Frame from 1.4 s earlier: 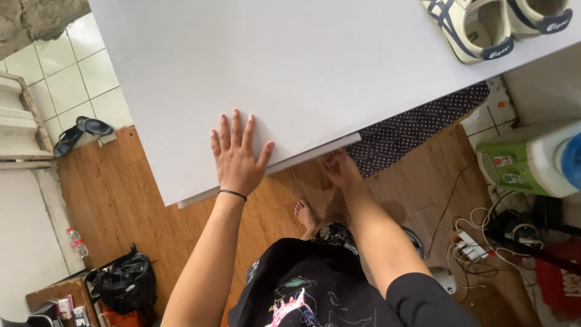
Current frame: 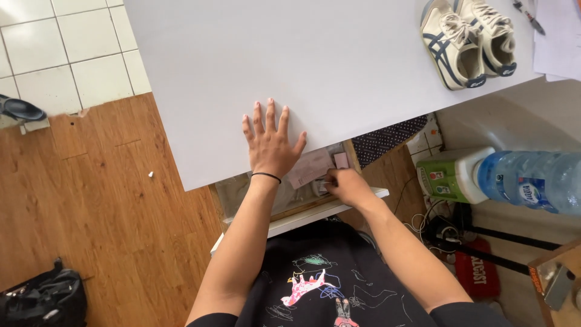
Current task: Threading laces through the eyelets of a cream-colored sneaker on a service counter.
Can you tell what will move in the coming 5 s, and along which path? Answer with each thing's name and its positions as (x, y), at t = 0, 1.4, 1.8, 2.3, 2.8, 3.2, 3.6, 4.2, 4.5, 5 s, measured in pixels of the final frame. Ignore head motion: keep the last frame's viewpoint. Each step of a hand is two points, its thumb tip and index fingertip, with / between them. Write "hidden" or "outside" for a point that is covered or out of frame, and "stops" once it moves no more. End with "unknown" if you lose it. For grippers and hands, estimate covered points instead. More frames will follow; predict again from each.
white-fronted wooden drawer: (295, 193) (295, 193) (295, 193) (295, 193) (295, 193) (295, 193) (295, 193) (279, 198) (279, 172) (277, 151)
small silica gel packet: hidden hidden hidden (338, 190) (460, 112) (462, 66) stops
small silica gel packet: hidden hidden hidden (348, 190) (499, 118) (519, 53) hidden hidden hidden hidden
left hand: (304, 134)/(286, 110) (304, 135)/(286, 111) (304, 135)/(286, 111) (304, 137)/(287, 112) (305, 129)/(286, 109) (326, 111)/(299, 101) (326, 112)/(302, 102) (360, 191)/(391, 128) (359, 166)/(389, 126) (363, 140)/(382, 124)
right hand: (327, 185)/(327, 182) (333, 187)/(333, 190) (330, 187)/(329, 191) (349, 192)/(347, 189) (493, 117)/(491, 115) (517, 57)/(521, 50) (516, 64)/(530, 45) (427, 137)/(433, 119) (406, 142)/(423, 107) (398, 138)/(424, 102)

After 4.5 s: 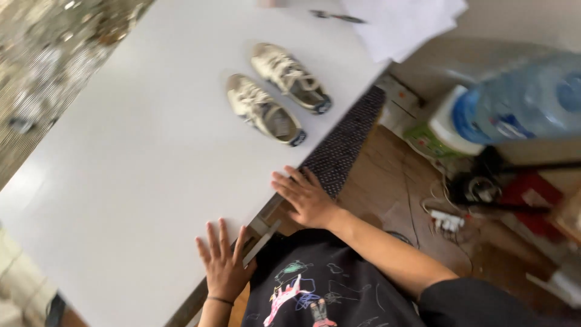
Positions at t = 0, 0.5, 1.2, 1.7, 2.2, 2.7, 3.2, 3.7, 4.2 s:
white-fronted wooden drawer: (243, 253) (236, 232) (236, 232) (236, 232) (236, 232) (236, 232) (236, 232) hidden hidden
left hand: (256, 260)/(245, 226) (239, 242)/(241, 225) outside/(259, 306) outside (275, 302)/(276, 318) (302, 310)/(319, 312) outside outside (313, 323)/outside
right hand: (290, 211)/(272, 184) (279, 213)/(270, 179) outside outside outside/(302, 319) (337, 295)/(333, 276) outside outside (346, 307)/(346, 290)

